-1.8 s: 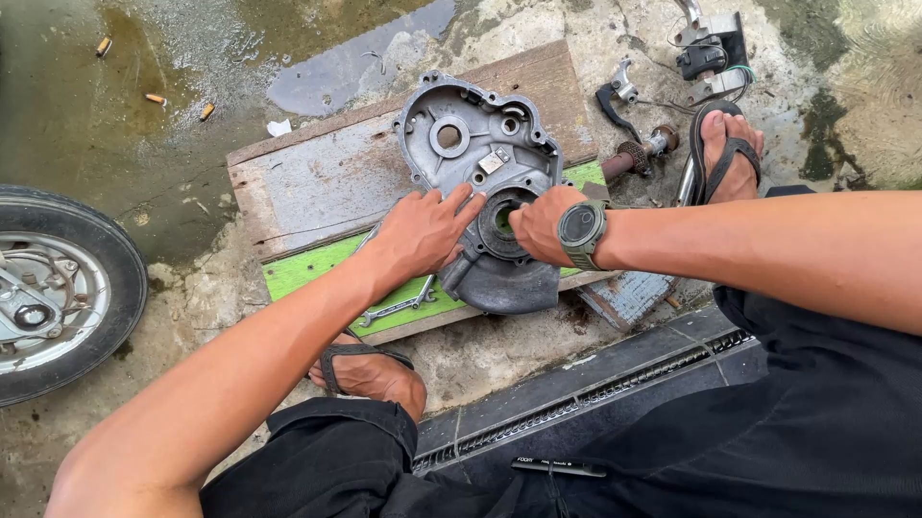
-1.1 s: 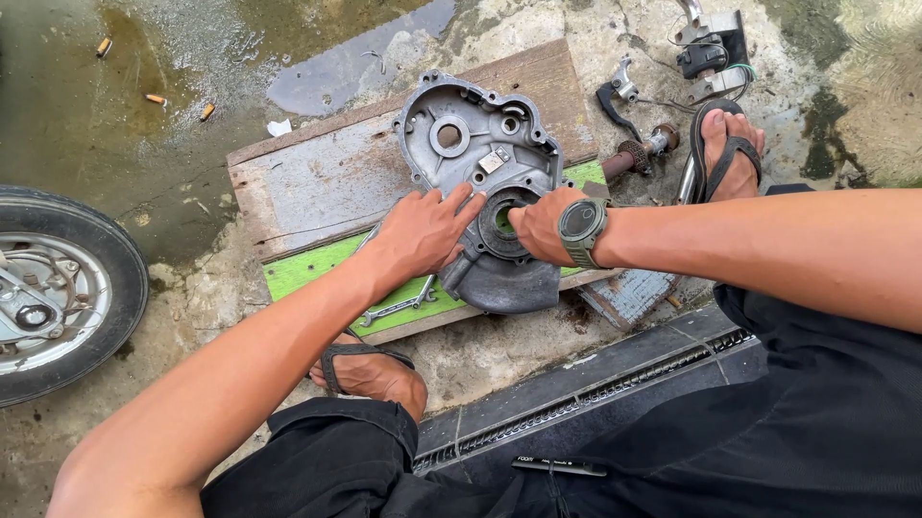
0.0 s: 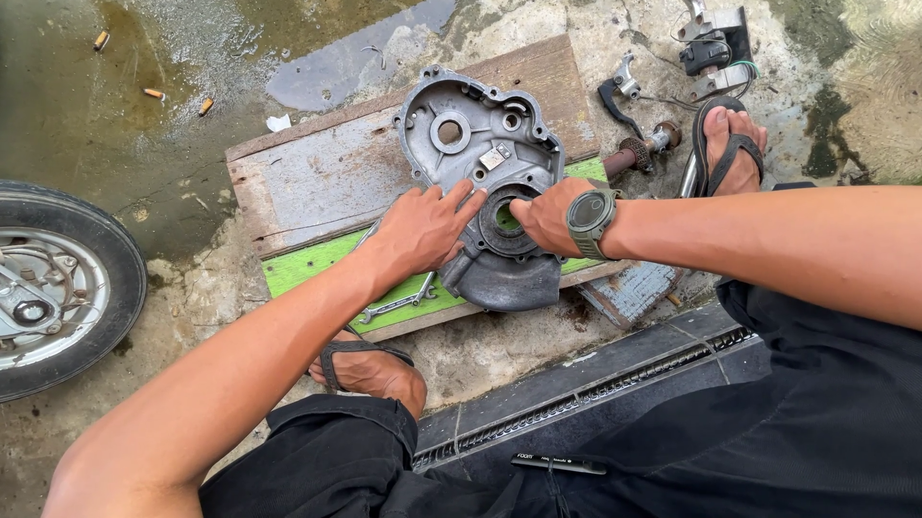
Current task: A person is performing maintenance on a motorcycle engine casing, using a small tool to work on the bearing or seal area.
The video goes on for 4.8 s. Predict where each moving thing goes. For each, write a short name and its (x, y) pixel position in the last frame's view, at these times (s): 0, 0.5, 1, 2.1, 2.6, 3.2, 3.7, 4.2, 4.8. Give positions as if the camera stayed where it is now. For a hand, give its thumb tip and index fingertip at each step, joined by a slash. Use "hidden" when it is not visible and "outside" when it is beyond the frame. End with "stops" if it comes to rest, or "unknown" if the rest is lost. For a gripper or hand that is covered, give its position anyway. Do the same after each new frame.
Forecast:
right hand: (532, 218)/(548, 220) (526, 214)/(544, 221) (538, 218)/(524, 201) (569, 230)/(535, 206) (581, 238)/(539, 219) (584, 225)/(536, 216) (584, 235)/(549, 226) (600, 221)/(575, 207) (584, 232)/(559, 222)

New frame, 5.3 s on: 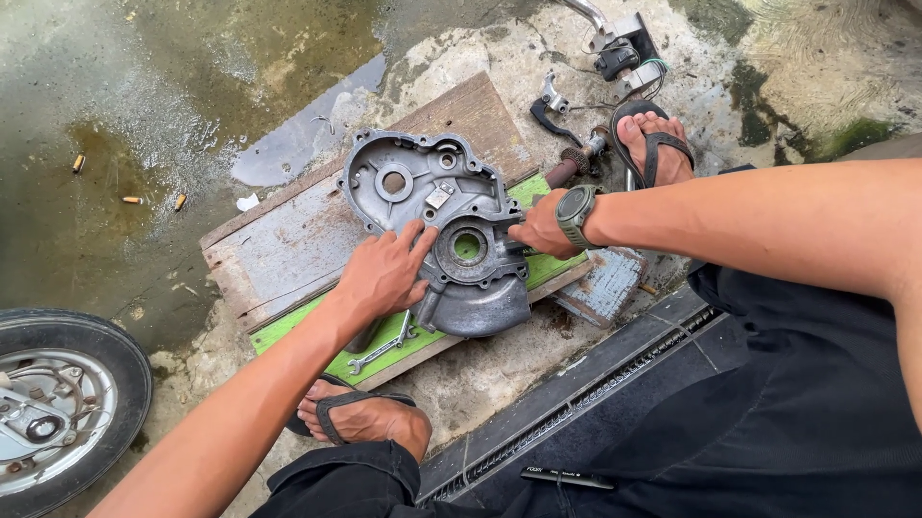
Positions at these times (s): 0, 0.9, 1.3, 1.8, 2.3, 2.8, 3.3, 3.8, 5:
small grey abrasive tool: (513, 246) (501, 249) (498, 250) (501, 251) (491, 253) (500, 253) (499, 254) (504, 248) (502, 239)
right hand: (538, 237)/(528, 230) (532, 251)/(531, 245) (538, 257)/(521, 247) (535, 251)/(521, 240) (524, 252)/(517, 243) (524, 245)/(523, 237) (523, 249)/(536, 244) (527, 242)/(544, 244) (529, 238)/(545, 234)

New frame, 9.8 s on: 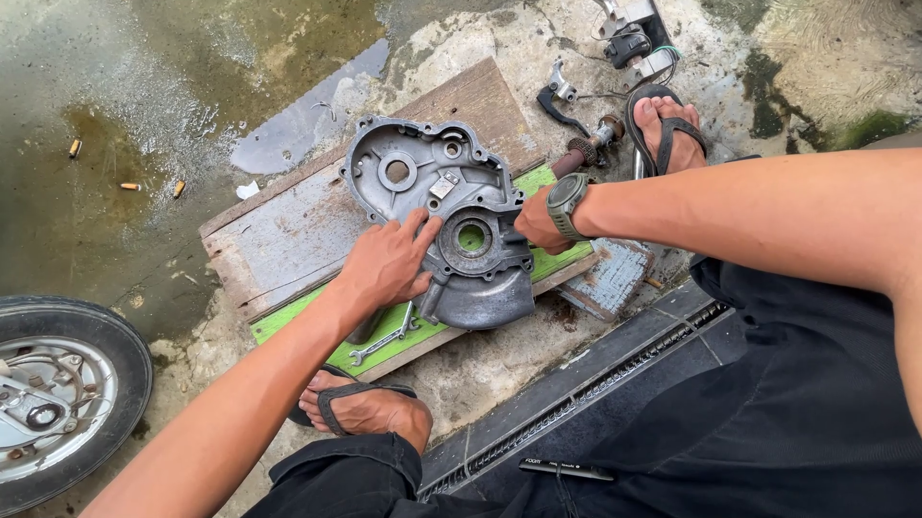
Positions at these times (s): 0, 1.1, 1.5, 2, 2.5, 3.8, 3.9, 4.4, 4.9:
right hand: (534, 233)/(564, 232) (535, 238)/(561, 233) (534, 235)/(561, 230) (534, 233)/(553, 232) (542, 233)/(555, 228) (526, 231)/(547, 232) (529, 226)/(551, 228) (522, 238)/(539, 236) (523, 238)/(538, 231)

